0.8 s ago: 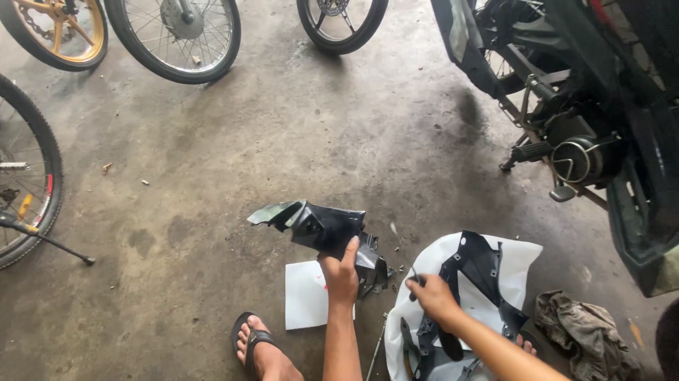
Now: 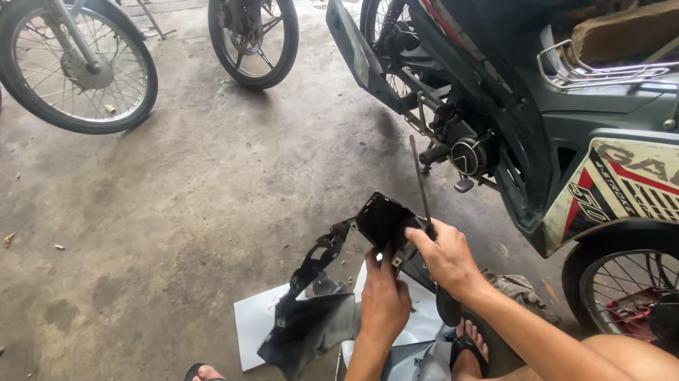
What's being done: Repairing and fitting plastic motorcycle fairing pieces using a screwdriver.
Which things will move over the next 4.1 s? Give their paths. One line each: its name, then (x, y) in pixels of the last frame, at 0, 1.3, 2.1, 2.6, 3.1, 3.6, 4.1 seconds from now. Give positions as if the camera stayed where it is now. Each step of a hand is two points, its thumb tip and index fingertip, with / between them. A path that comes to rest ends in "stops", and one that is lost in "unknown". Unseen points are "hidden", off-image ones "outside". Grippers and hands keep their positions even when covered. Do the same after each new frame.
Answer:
black plastic fairing panel: (345, 265) (315, 290) (293, 292) (290, 294) (284, 294) (279, 295) (284, 288)
long black-handled screwdriver: (431, 231) (385, 262) (398, 310) (408, 305) (376, 332) (393, 319) (385, 327)
left hand: (394, 282)/(389, 240) (336, 254)/(335, 251) (293, 252)/(291, 261) (286, 267)/(274, 265) (266, 273)/(261, 274) (263, 279)/(255, 277) (264, 273)/(264, 273)
right hand: (412, 231)/(417, 243) (360, 262)/(367, 269) (407, 328)/(398, 308) (416, 336)/(415, 321) (402, 353)/(396, 338) (400, 346)/(393, 323) (400, 340)/(395, 323)

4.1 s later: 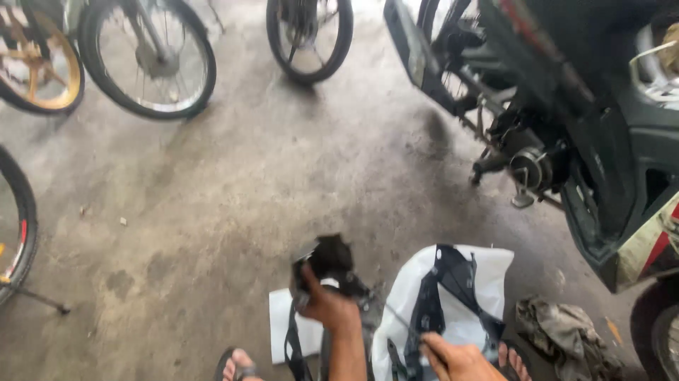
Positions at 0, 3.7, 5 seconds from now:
black plastic fairing panel: (321, 286) (312, 282) (346, 278)
long black-handled screwdriver: (418, 339) hidden (468, 262)
left hand: (304, 269)/(303, 269) (301, 261)/(302, 253) (419, 280)/(410, 277)

